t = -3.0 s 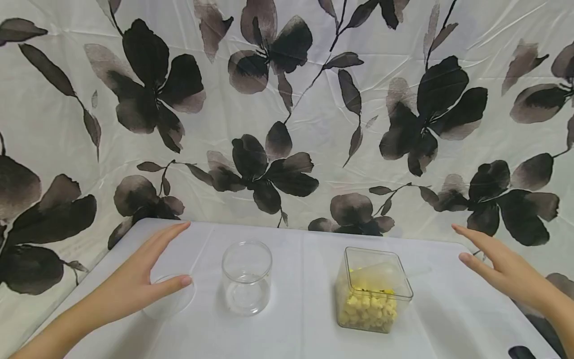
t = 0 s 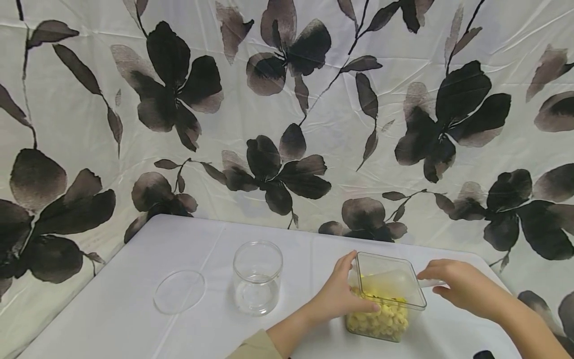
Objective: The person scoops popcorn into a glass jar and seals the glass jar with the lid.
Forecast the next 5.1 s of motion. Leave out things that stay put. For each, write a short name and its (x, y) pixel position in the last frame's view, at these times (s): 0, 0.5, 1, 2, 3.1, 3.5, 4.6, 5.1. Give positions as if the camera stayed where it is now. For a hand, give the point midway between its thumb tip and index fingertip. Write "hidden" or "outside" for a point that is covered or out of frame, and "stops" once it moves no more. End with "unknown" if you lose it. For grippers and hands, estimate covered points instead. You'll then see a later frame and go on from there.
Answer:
translucent plastic scoop: (396, 282) (392, 279) (386, 281) (381, 280) (386, 280) stops
right hand: (415, 286) (411, 279) (408, 283) (397, 279) (401, 265) (403, 266) (398, 272) (397, 268)

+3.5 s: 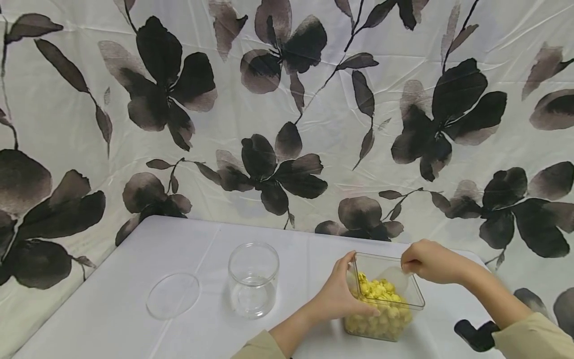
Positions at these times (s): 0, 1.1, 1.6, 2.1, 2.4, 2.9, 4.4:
translucent plastic scoop: (390, 282) (388, 283) (387, 279) (385, 275) (383, 272) (383, 271) (386, 274)

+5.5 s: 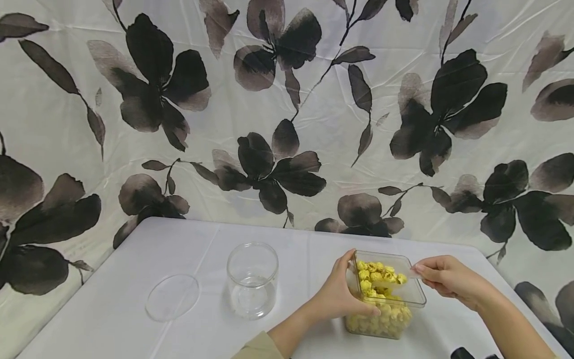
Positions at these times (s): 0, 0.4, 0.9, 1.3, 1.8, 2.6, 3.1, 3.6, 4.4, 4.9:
right hand: (401, 271) (400, 267) (400, 268) (405, 273) (403, 275) (407, 278) (400, 272) (405, 275) (413, 279) (415, 276)

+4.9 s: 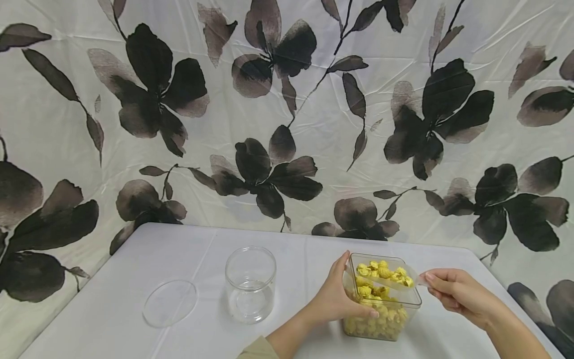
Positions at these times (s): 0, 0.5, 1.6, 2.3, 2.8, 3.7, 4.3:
translucent plastic scoop: (392, 275) (393, 270) (390, 259) (382, 253) (372, 246) (337, 243) (308, 251)
left hand: (353, 274) (350, 271) (323, 259) (266, 244) (234, 249) (235, 270) (238, 272)
right hand: (410, 277) (413, 272) (412, 262) (403, 255) (391, 249) (357, 244) (327, 248)

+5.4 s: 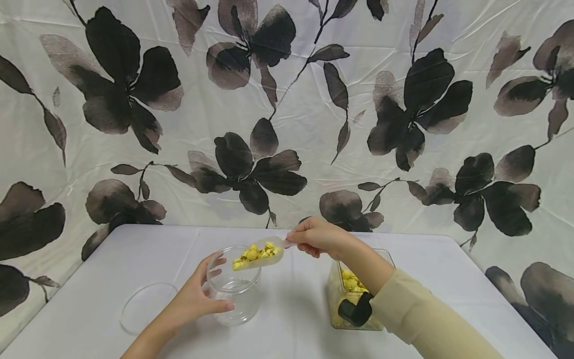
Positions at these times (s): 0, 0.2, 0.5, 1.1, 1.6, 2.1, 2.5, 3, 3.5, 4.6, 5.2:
translucent plastic scoop: (263, 254) (261, 254) (258, 254) (261, 249) (268, 244) (278, 241) (286, 235) (305, 227) (327, 222) (373, 224) (387, 250)
left hand: (222, 275) (222, 273) (222, 273) (222, 274) (222, 274) (220, 274) (213, 269) (208, 251) (229, 248) (310, 263) (335, 268)
right hand: (279, 242) (275, 240) (270, 238) (274, 234) (285, 234) (296, 232) (306, 227) (326, 223) (345, 221) (395, 221) (397, 236)

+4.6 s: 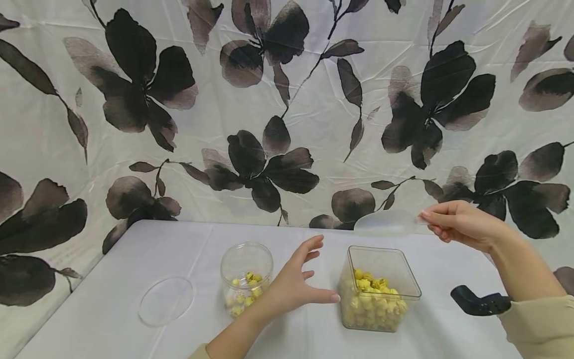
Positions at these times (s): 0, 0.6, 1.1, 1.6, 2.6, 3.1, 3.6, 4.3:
translucent plastic scoop: (387, 223) (401, 251) (385, 275) (378, 277) (375, 275) (371, 274) (370, 275) (378, 279)
left hand: (322, 262) (347, 268) (352, 269) stops
right hand: (410, 221) (412, 236) (381, 261) (375, 269) (378, 264) (372, 270) (373, 270) (381, 271)

